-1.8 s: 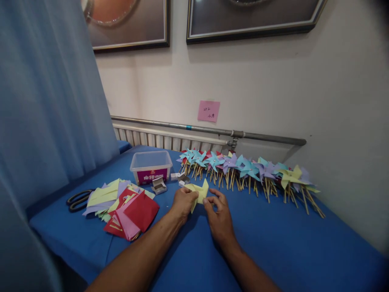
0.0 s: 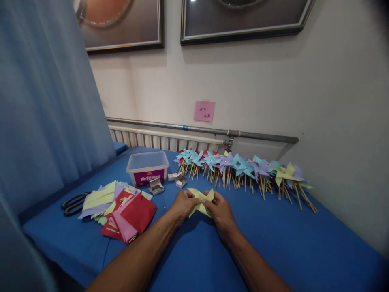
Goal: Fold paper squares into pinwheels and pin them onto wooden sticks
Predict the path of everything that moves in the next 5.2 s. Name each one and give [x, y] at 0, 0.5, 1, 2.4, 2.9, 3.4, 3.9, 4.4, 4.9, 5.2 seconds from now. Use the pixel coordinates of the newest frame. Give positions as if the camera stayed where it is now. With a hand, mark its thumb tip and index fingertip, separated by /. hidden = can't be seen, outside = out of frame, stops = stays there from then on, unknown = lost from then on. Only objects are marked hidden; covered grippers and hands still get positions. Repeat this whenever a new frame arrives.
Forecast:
yellow paper pinwheel: [201, 200] [203, 199] [204, 200] [210, 196] [211, 197] [211, 195] [210, 196] [211, 196] stops
small open cardboard pin box: [181, 182] [181, 182] [181, 182] [185, 185] [188, 196] [183, 185] [186, 196] [191, 200] [190, 198] [167, 190]
left hand: [204, 201]/[198, 201] [204, 201]/[198, 202] [205, 201]/[198, 203] [178, 191]/[182, 187] [181, 198]/[185, 201] [179, 191]/[181, 195] [186, 205]/[185, 207] [191, 211]/[191, 212] [188, 207]/[189, 209] [166, 198]/[169, 201]
right hand: [200, 197]/[204, 193] [201, 197]/[205, 194] [201, 199]/[200, 197] [209, 194]/[207, 194] [209, 195]/[209, 194] [210, 194]/[210, 194] [207, 194]/[207, 194] [206, 196]/[208, 196] [208, 195]/[210, 197] [208, 197]/[211, 199]

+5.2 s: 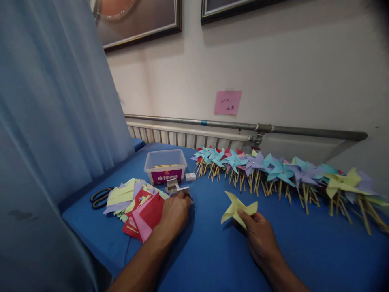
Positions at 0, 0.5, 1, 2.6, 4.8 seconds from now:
small open cardboard pin box: [185, 193] [191, 179] [183, 182] [183, 182] [172, 175]
small open cardboard pin box: [173, 186] [173, 186] [173, 186] [168, 185] [160, 184]
left hand: [184, 202]/[187, 204] [188, 193]/[191, 194] [164, 171]/[165, 169] [183, 192]/[184, 192] [172, 185]/[175, 185]

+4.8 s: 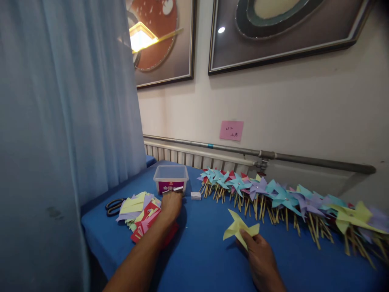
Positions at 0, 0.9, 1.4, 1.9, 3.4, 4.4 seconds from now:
yellow paper pinwheel: [240, 228] [240, 228] [239, 228] [241, 229] [230, 229] [237, 228]
small white pin box: [196, 195] [196, 195] [202, 207] [211, 222] hidden [214, 232]
left hand: [178, 200]/[180, 201] [169, 219]/[170, 216] [197, 201]/[200, 198] [205, 225]/[206, 218] [214, 232]/[215, 232] [212, 234]/[210, 234]

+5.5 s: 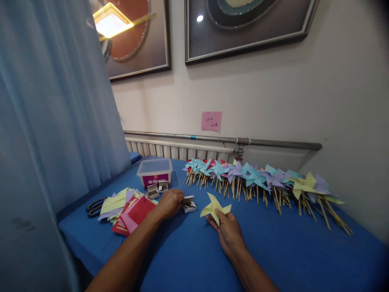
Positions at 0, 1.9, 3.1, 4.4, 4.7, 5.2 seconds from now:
small white pin box: [190, 205] hidden [172, 192] stops
left hand: [179, 204]/[182, 206] [183, 190]/[185, 192] [190, 210]/[194, 211] [190, 211]/[193, 213] [189, 214]/[193, 215] [190, 214]/[193, 217]

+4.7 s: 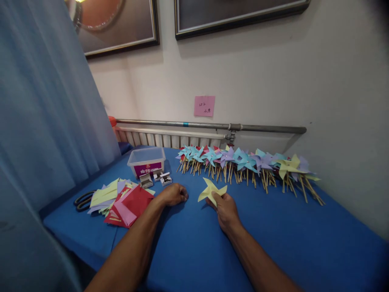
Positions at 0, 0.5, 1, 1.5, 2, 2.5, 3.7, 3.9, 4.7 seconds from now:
left hand: [183, 199]/[187, 200] [185, 199]/[188, 201] [191, 190]/[192, 193] [203, 193]/[205, 195] [202, 194]/[204, 196] [202, 192]/[202, 196] [201, 192]/[199, 195] [200, 192]/[199, 195] [198, 188]/[198, 189]

